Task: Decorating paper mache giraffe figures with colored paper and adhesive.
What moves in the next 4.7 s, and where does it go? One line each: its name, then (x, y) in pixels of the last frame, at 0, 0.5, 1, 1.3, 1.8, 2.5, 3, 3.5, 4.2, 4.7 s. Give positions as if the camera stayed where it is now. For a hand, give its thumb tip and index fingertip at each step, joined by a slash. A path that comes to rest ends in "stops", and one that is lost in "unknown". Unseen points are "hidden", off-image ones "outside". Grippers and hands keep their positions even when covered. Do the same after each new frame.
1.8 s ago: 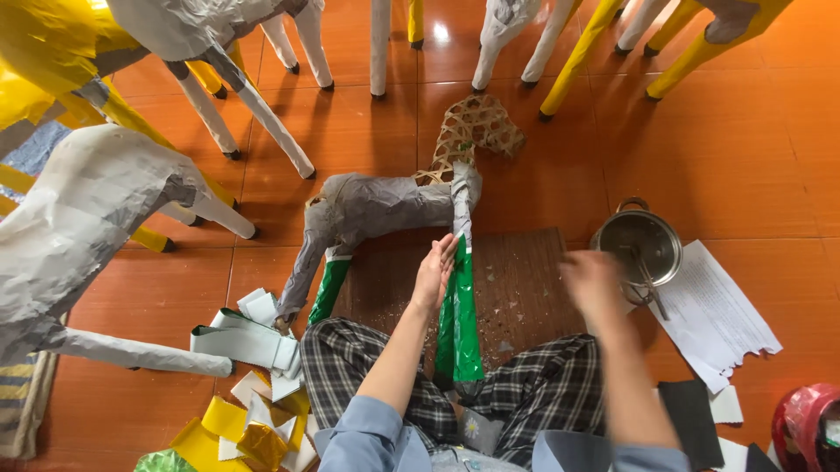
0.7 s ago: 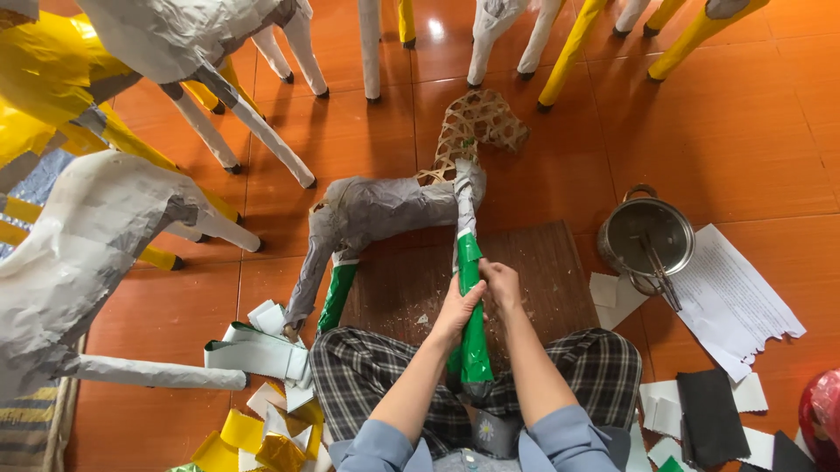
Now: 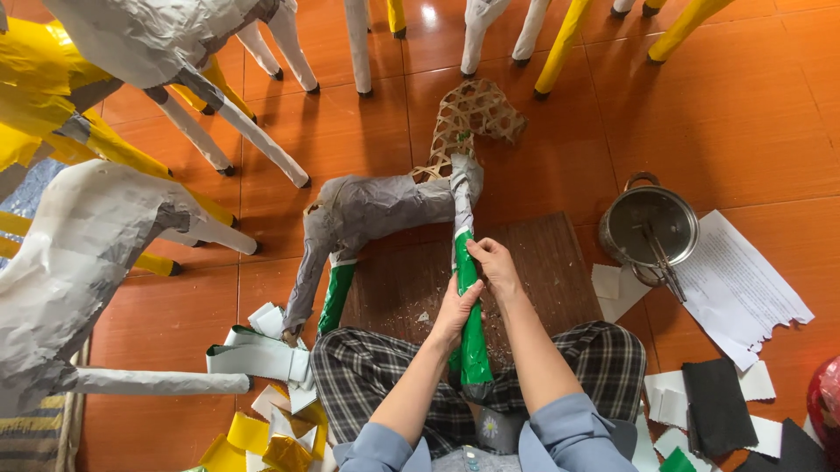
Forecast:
gray paper mache giraffe with green legs and woven head: (391, 205) (392, 205) (393, 209) (392, 204) (392, 204) (392, 204) (394, 202) (394, 203) (394, 204) (412, 224)
left hand: (481, 283)/(472, 268) (481, 281)/(467, 263) (469, 291)/(442, 271) (290, 319)/(279, 310) (280, 366)/(275, 362) (351, 347)/(337, 337) (352, 347)/(343, 337) (351, 336)/(348, 332) (335, 339)/(332, 336) (287, 338)/(303, 322)
right hand: (469, 240)/(472, 251) (481, 237)/(452, 242) (484, 221)/(452, 241) (496, 300)/(465, 304) (577, 252)/(582, 238) (476, 259)/(486, 241) (471, 237)/(471, 243) (478, 242)/(456, 253) (475, 243)/(453, 248) (508, 379)/(502, 344)

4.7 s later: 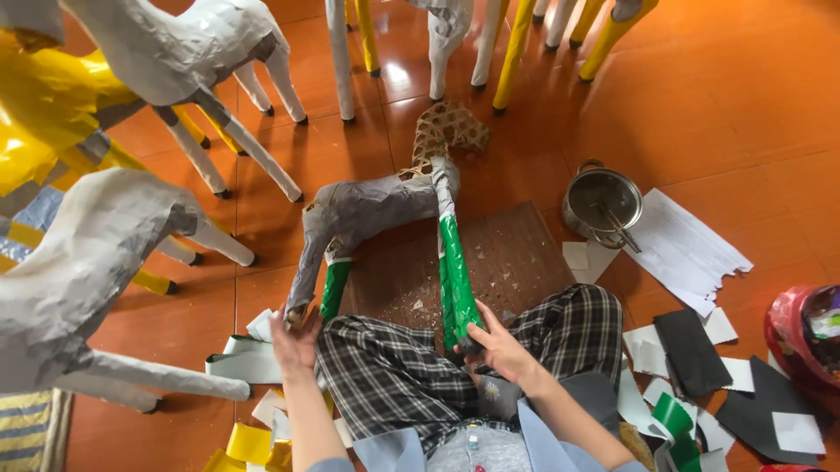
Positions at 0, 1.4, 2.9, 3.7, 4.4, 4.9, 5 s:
white printed paper sheet: (682, 250) (682, 250) (681, 262) (459, 366) (464, 360) (476, 399) (480, 403)
left hand: (270, 319)/(285, 307) (267, 411)/(258, 404) (425, 362)/(422, 360) (440, 366)/(447, 351) (418, 369)/(425, 362) (409, 386)/(416, 384) (405, 405)/(416, 391)
right hand: (472, 321)/(466, 300) (480, 317)/(477, 312) (678, 289)/(690, 276) (512, 342)/(513, 322) (507, 350)/(499, 336) (506, 349)/(499, 350) (510, 350)/(501, 351)

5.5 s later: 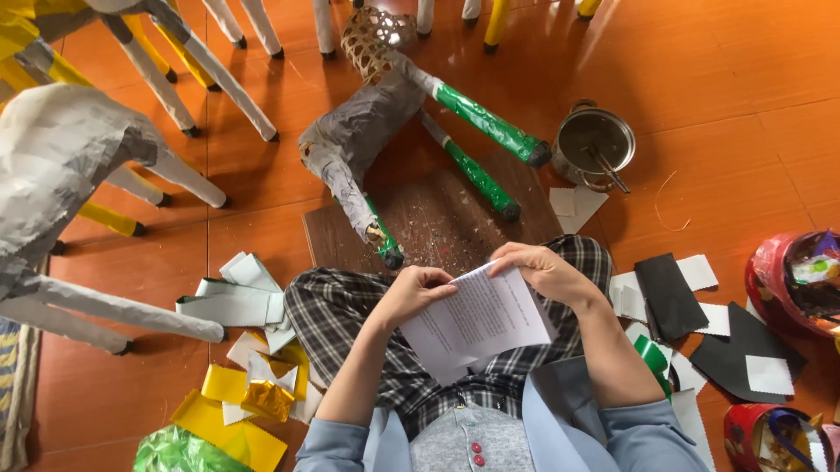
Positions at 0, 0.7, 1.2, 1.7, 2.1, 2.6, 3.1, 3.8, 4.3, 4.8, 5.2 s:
gray paper mache giraffe with green legs and woven head: (366, 121) (366, 121) (366, 121) (366, 121) (366, 121) (366, 121) (366, 121) (366, 121) (366, 121) (345, 111) (349, 114)
white printed paper sheet: (475, 319) (479, 326) (451, 337) (443, 303) (455, 324) (404, 316) (421, 325) (395, 264) (362, 246) (357, 228) (375, 231)
black paper sheet: (669, 296) (669, 296) (669, 296) (669, 296) (669, 296) (682, 281) (675, 237) (409, 222) stops
left hand: (454, 290)/(455, 287) (405, 320)/(404, 314) (421, 322)/(421, 314) (396, 301)/(399, 297) (443, 299)/(449, 296) (384, 311)/(392, 308) (397, 312)/(408, 310) (363, 269)/(379, 259) (346, 255)/(369, 240) (361, 234)/(366, 229) (361, 228)/(363, 224)
right hand: (509, 271)/(492, 277) (498, 299)/(494, 298) (482, 309)/(489, 304) (487, 283)/(485, 270) (500, 288)/(493, 285) (654, 306)/(670, 300) (630, 262)/(630, 266) (441, 247)/(429, 248) (391, 267)/(376, 250) (353, 212)/(356, 204) (345, 205)/(351, 173)

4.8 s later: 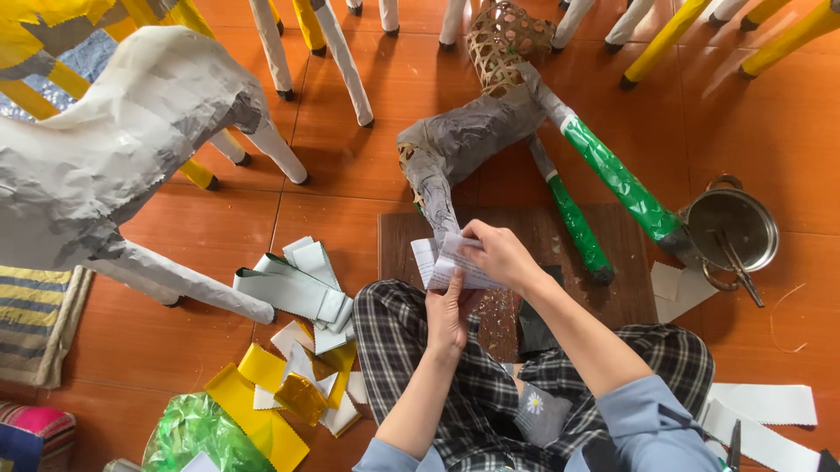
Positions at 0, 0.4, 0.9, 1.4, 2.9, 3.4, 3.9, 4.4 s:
gray paper mache giraffe with green legs and woven head: (472, 128) (474, 132) (474, 127) (471, 134) (464, 141) stops
white printed paper sheet: (455, 264) (471, 268) (481, 273) (495, 279) (468, 276) (471, 287) (470, 285) (487, 283)
left hand: (459, 271)/(460, 262) (459, 264)/(458, 255) (461, 247)/(449, 238) (473, 250)/(449, 226) (469, 259)/(458, 239) (466, 263)/(459, 242) (481, 265)/(466, 252) (494, 261)/(480, 251)
right hand: (460, 249)/(464, 239) (447, 233)/(459, 196) (451, 237)/(457, 202) (467, 236)/(467, 212) (460, 244)/(467, 246) (449, 213)/(453, 183) (509, 211)/(491, 196) (559, 288)/(556, 246)

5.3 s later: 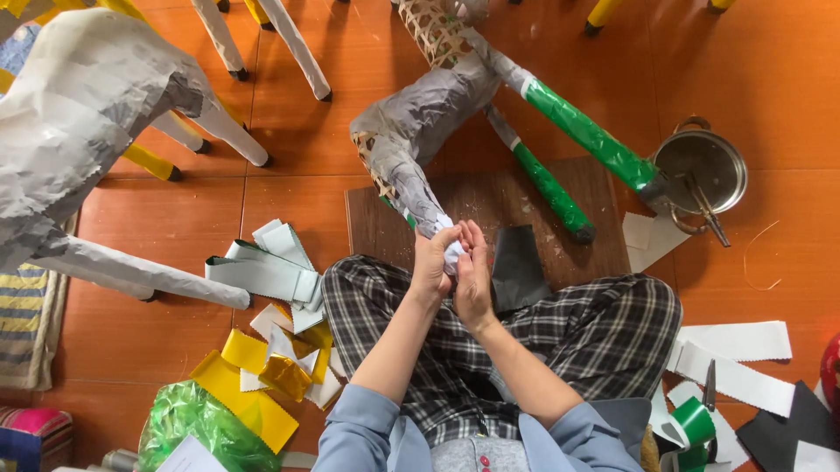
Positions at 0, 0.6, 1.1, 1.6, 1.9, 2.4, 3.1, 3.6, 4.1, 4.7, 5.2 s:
gray paper mache giraffe with green legs and woven head: (427, 105) (426, 107) (429, 104) (441, 107) (444, 113) (462, 123) (448, 121) (444, 125) stops
white printed paper sheet: (451, 246) (431, 248) (434, 249) (430, 250) (427, 253) (435, 261) stops
black paper sheet: (517, 266) (517, 266) (517, 266) (527, 270) (523, 262) (544, 277) (500, 275) (430, 318) (442, 319) (430, 293) (436, 303)
left hand: (456, 226)/(443, 214) (437, 224)/(425, 216) (437, 225)/(427, 217) (435, 228)/(434, 225) (432, 231)/(430, 225) (439, 240)/(438, 234) (446, 243)/(445, 231) (441, 240)/(433, 225) (443, 244)/(419, 217) (385, 274)/(389, 283) (408, 292)/(432, 285)
right hand: (462, 253)/(470, 220) (450, 275)/(432, 231) (449, 275)/(435, 227) (524, 266)/(548, 255) (523, 253)/(531, 244) (527, 264)/(523, 249) (529, 278)/(522, 255) (434, 338)/(424, 314) (460, 289)/(460, 278) (469, 274)/(456, 256) (470, 272)/(466, 237)

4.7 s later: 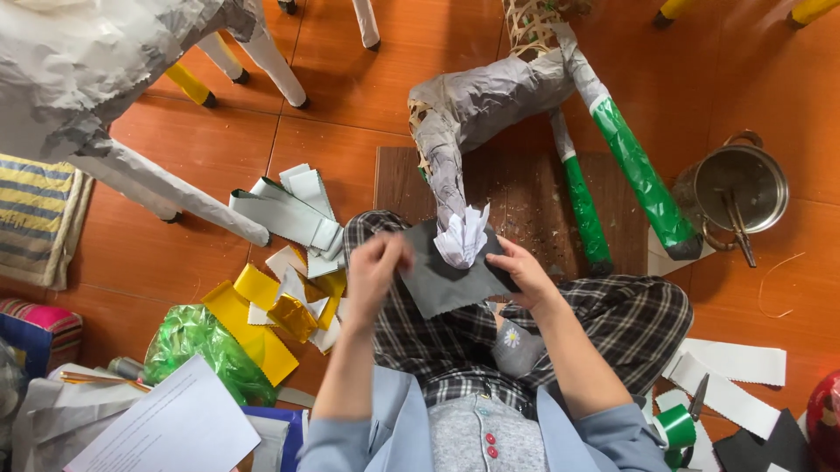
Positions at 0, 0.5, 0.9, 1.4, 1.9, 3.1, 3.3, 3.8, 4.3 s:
white printed paper sheet: (461, 237) (461, 237) (460, 238) (457, 224) (444, 222) (466, 221) (467, 224) (458, 221) hidden
black paper sheet: (453, 273) (456, 281) (441, 263) (443, 253) (468, 251) (490, 254) (479, 254) (464, 257) (465, 248)
left hand: (405, 244)/(407, 254) (421, 265)/(446, 261) (423, 259)/(455, 255) (453, 255)/(455, 244) (457, 230)/(448, 214) (467, 231)/(451, 207) (468, 233)/(455, 210) (469, 234)/(462, 210) (466, 215)/(471, 211)
right hand: (488, 257)/(476, 237) (492, 256)/(492, 220) (468, 290)/(468, 274) (456, 231)/(466, 219) (454, 218)/(463, 194) (486, 276)/(485, 273) (475, 246)/(480, 251) (473, 234)/(476, 213) (467, 222)/(468, 221)

